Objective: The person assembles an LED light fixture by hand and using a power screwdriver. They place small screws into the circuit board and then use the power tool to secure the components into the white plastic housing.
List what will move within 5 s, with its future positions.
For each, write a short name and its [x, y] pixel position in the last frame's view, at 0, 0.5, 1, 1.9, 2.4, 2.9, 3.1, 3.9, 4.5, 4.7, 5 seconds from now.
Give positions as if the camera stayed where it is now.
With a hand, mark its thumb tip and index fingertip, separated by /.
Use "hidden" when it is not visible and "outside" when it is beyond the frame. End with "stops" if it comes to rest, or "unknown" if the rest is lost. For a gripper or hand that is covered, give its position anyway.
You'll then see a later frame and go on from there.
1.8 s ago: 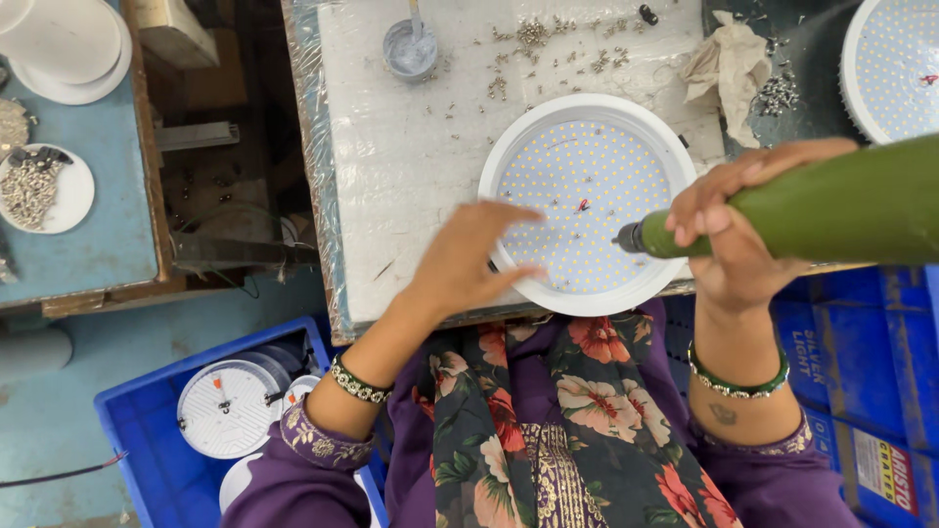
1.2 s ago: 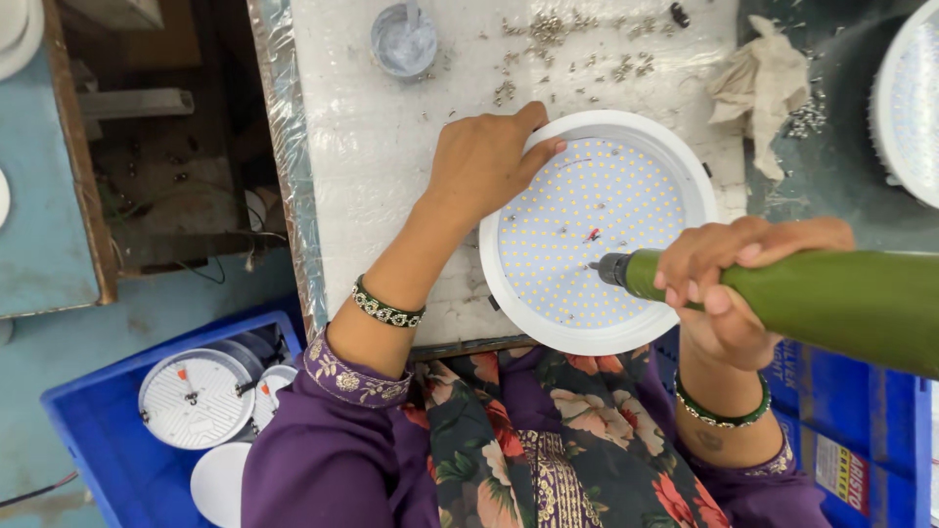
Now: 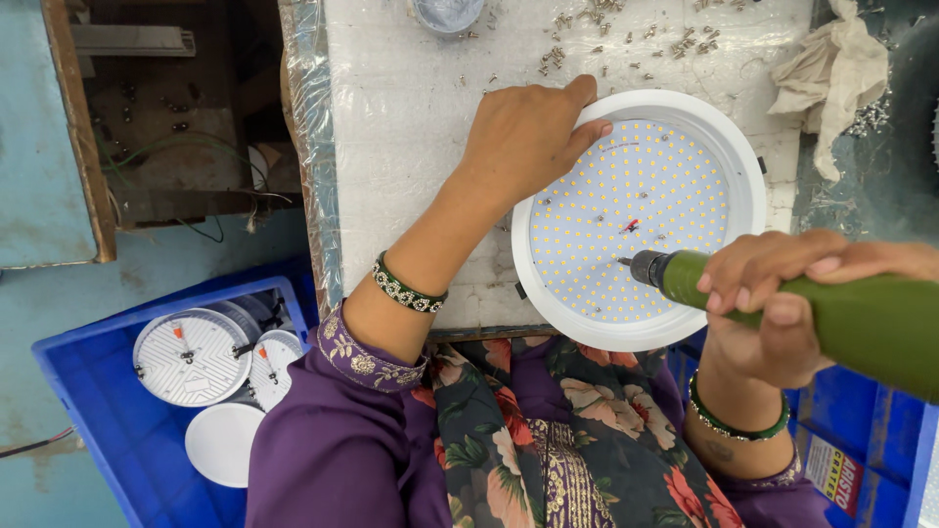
green power screwdriver: [795, 305] [781, 325] [790, 250] [739, 259] [852, 221] [839, 221] [827, 211] [804, 220] [828, 304] [818, 295] [794, 299]
left hand: [609, 129]/[579, 107] [607, 126]/[581, 102] [614, 124]/[574, 119] [599, 111]/[567, 112] [604, 121]/[571, 118] [608, 122]/[571, 118] stops
right hand: [780, 292]/[806, 280] [739, 308]/[792, 285] [788, 254]/[824, 207] [697, 206]/[752, 200] [866, 172]/[929, 156] [827, 183]/[894, 167] [830, 155]/[895, 149] [801, 180]/[858, 164] [866, 297]/[929, 260] [856, 291]/[912, 255] [818, 321]/[836, 317]

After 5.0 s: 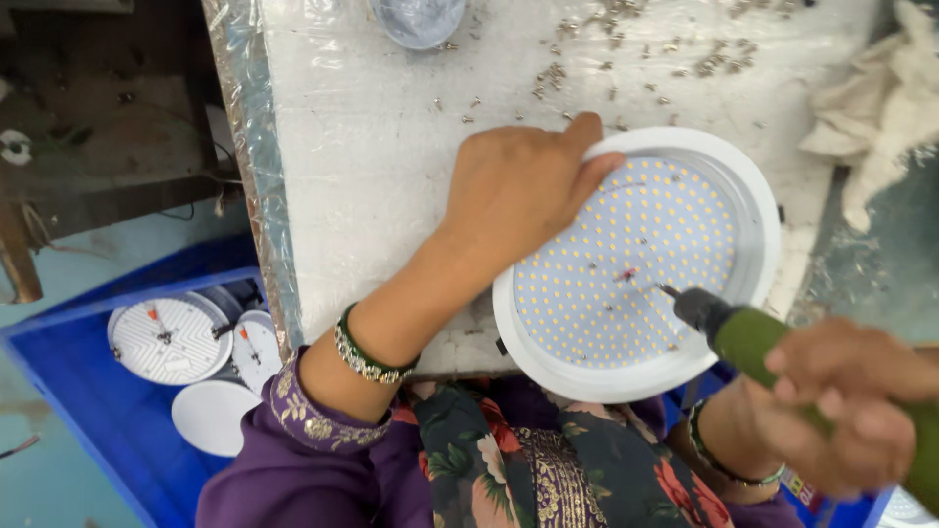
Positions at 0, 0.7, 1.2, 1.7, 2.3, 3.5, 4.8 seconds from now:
green power screwdriver: [814, 378] [814, 366] [869, 492] outside outside outside outside
round white LED light fixture: [635, 264] [640, 256] [641, 279] [641, 294] stops
left hand: [620, 160]/[578, 148] [627, 149]/[585, 134] [616, 161]/[576, 145] [662, 365]/[673, 351] [679, 345]/[681, 332] [697, 323]/[712, 283] [706, 285]/[754, 246]
right hand: [839, 408]/[860, 407] [879, 406]/[860, 394] [894, 510]/outside [895, 455]/outside [900, 423]/outside outside [851, 315]/[908, 328]

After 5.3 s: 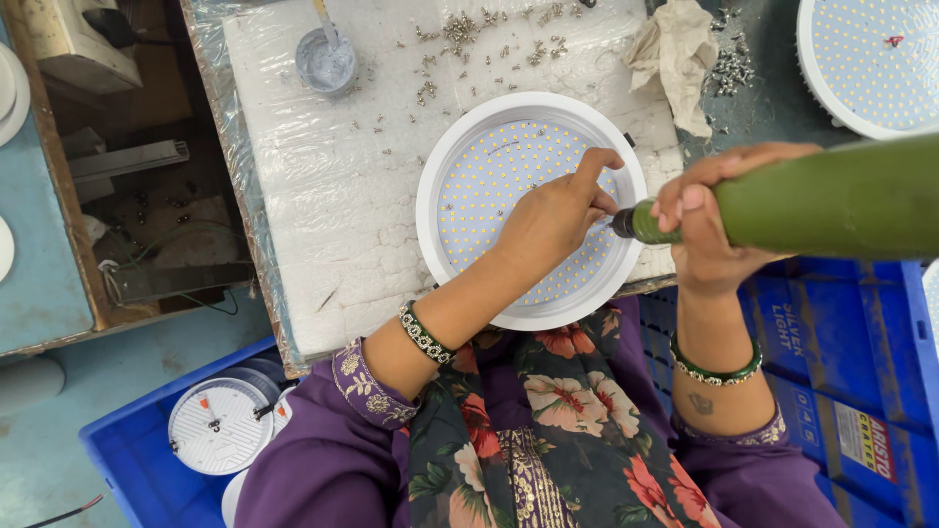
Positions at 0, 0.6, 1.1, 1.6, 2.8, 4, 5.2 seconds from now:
green power screwdriver: [789, 205] [788, 207] [844, 180] [882, 168] outside [863, 182] [926, 171]
round white LED light fixture: [531, 211] [531, 211] [531, 211] [534, 207] [480, 89] [338, 17] [511, 235]
left hand: [604, 211]/[611, 165] [601, 210]/[609, 168] [602, 229]/[613, 219] [616, 216]/[617, 206] [508, 97]/[531, 50] outside [578, 268]/[579, 257]
right hand: [688, 178]/[732, 174] [690, 183]/[737, 176] [813, 151]/[860, 132] [803, 143]/[854, 136] [856, 153]/[892, 145] [810, 165]/[849, 151] [793, 173]/[848, 155]

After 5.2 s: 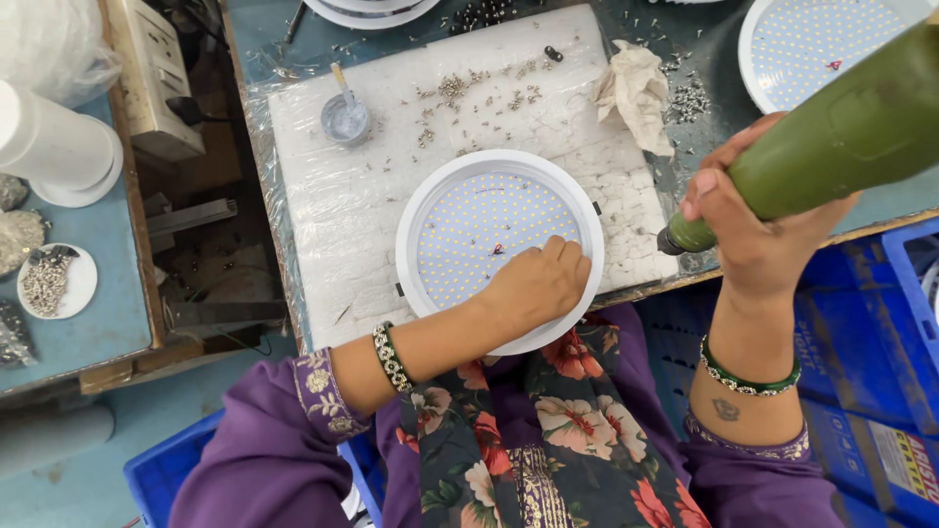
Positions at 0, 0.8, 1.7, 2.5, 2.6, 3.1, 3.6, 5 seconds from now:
green power screwdriver: [807, 154] [746, 223] [720, 278] [720, 308] [728, 310] [741, 264] [803, 240] outside
left hand: [563, 281]/[564, 271] [536, 301]/[548, 254] [535, 295]/[547, 246] [538, 298]/[549, 251] [538, 297]/[548, 251] [553, 294]/[566, 260] [554, 276]/[555, 266] [680, 159]/[679, 146]
right hand: [704, 168]/[745, 148] [820, 273]/[685, 224] [806, 340]/[680, 249] [783, 379]/[697, 268] [789, 378]/[700, 267] [883, 344]/[741, 235] outside/[796, 223] outside/[864, 238]

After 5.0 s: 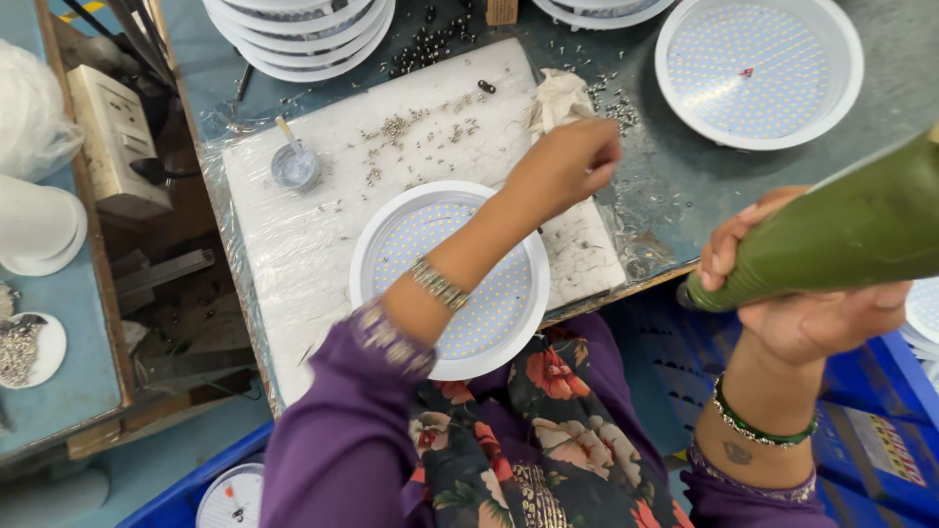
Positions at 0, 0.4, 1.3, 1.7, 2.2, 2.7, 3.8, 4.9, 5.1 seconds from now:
green power screwdriver: [822, 238] [705, 202] [652, 236] [643, 257] [646, 267] [639, 265] [606, 294] [554, 132] [556, 138]
round white LED light fixture: [449, 280] [449, 280] [449, 280] [449, 280] [449, 280] [449, 280] [461, 273] [476, 268] [476, 268]
small metal screw: hidden [493, 267] [513, 287] [512, 288] hidden hidden hidden hidden hidden
left hand: [606, 173]/[603, 161] [490, 266]/[484, 260] [513, 294]/[500, 252] [511, 293]/[501, 250] [510, 297]/[512, 250] [505, 283]/[505, 245] [409, 217]/[403, 195] [433, 194]/[434, 186] [435, 193]/[434, 185]
right hand: [926, 294]/[755, 238] [743, 260]/[614, 216] [698, 309]/[596, 225] [677, 319]/[576, 245] [666, 320]/[576, 256] [667, 322]/[576, 255] [540, 291]/[563, 268] [534, 125]/[551, 110] [541, 129]/[558, 109]

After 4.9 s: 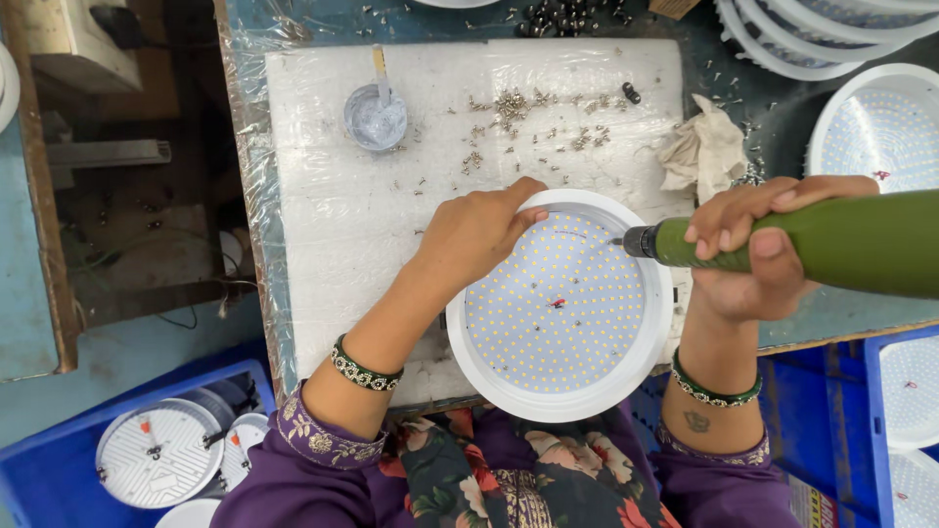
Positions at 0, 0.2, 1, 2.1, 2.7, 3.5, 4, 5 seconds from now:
green power screwdriver: [792, 242] [781, 243] [770, 238] [738, 294] [733, 230] [734, 292] [714, 314] [730, 391]
right hand: [774, 225]/[788, 207] [771, 228]/[792, 205] [733, 230]/[761, 208] [710, 280]/[736, 253] [689, 223]/[707, 205] [727, 259]/[758, 250] [679, 259]/[734, 258] [695, 365]/[757, 348]

